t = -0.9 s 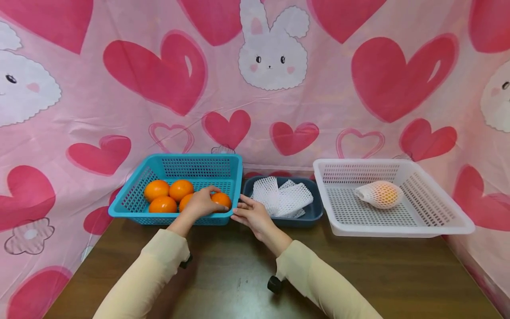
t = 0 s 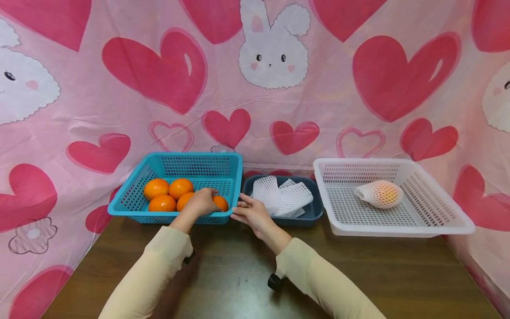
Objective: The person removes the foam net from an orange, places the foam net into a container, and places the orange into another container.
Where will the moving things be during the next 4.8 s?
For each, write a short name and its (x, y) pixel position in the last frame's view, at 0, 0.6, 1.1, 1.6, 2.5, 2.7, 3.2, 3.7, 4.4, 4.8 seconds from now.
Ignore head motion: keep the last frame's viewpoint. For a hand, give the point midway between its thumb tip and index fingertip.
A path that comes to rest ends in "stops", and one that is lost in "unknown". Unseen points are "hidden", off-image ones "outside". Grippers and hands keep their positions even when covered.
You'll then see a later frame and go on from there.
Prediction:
left hand: (219, 203) (219, 202) (221, 196) (230, 188) (291, 200) (304, 204) (323, 206) (330, 207) stops
right hand: (235, 202) (236, 202) (243, 200) (269, 191) (354, 185) (364, 185) (374, 189) (377, 193) stops

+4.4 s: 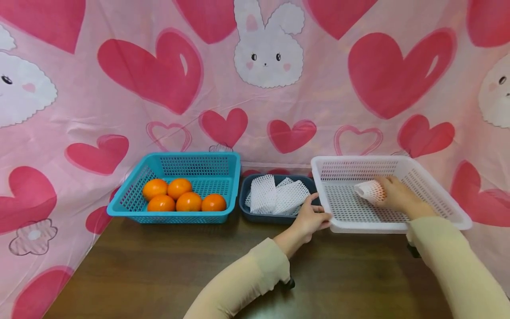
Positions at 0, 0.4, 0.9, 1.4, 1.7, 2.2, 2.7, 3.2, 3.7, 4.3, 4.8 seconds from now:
orange: (379, 192) (376, 192) (368, 195) (363, 196) (357, 193) (340, 200) (330, 206) (315, 224) (302, 240) (284, 254) (277, 260)
white foam net: (371, 191) (369, 192) (362, 195) (358, 195) (351, 191) (334, 199) (325, 205) (310, 223) (298, 238) (282, 249) (276, 252)
left hand: (328, 205) (328, 206) (328, 208) (327, 209) (326, 207) (320, 212) (309, 216) (296, 226) (284, 236) (280, 235) (278, 238)
right hand: (377, 192) (374, 193) (366, 196) (360, 196) (352, 194) (335, 200) (323, 208) (309, 223) (297, 237) (282, 246) (276, 249)

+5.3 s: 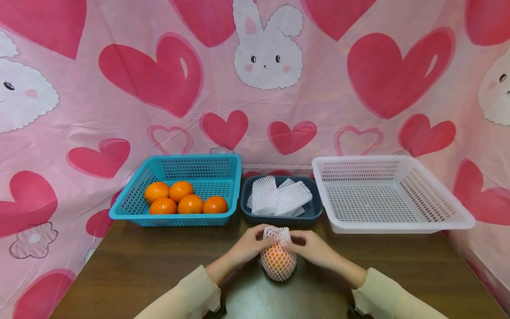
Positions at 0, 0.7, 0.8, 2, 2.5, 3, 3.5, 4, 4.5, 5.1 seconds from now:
orange: (279, 261) (280, 260) (280, 260) (282, 262) (277, 255) (275, 259) (269, 255) stops
white foam net: (278, 253) (279, 253) (279, 253) (281, 255) (276, 248) (275, 252) (269, 246) (268, 245) (272, 234) (285, 203)
left hand: (279, 237) (278, 243) (277, 244) (276, 247) (272, 239) (274, 247) (268, 237) (270, 242) (271, 240) (272, 255)
right hand: (281, 244) (285, 240) (284, 240) (282, 245) (280, 246) (280, 244) (275, 244) (275, 241) (280, 226) (297, 198)

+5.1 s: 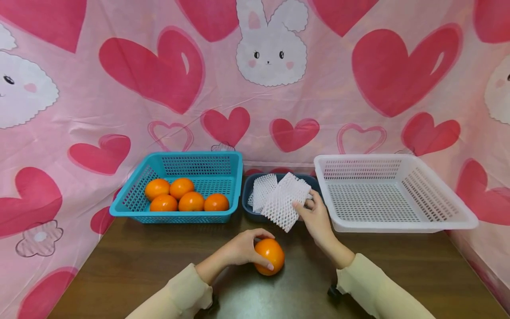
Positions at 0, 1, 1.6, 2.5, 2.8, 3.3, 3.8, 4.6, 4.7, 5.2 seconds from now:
orange: (269, 257) (269, 256) (269, 256) (269, 256) (269, 256) (262, 242) (253, 226) (225, 188) (222, 186) (216, 180)
white foam net: (286, 201) (289, 191) (285, 194) (282, 195) (285, 194) stops
left hand: (274, 254) (275, 252) (274, 252) (275, 252) (275, 251) (266, 237) (256, 219) (223, 178) (220, 176) (214, 171)
right hand: (298, 197) (297, 185) (286, 196) (284, 195) (286, 194) (290, 190) (286, 185) (263, 188) (260, 189) (243, 201)

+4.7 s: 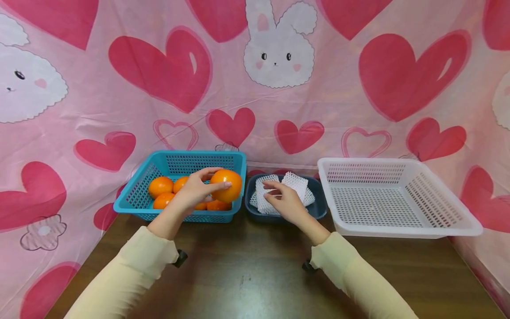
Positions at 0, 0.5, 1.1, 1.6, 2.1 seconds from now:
orange: (226, 186) (220, 179) (216, 177) (216, 181) (216, 184)
left hand: (224, 176) (218, 171) (214, 169) (215, 174) (218, 178)
right hand: (263, 190) (246, 201) (241, 197) stops

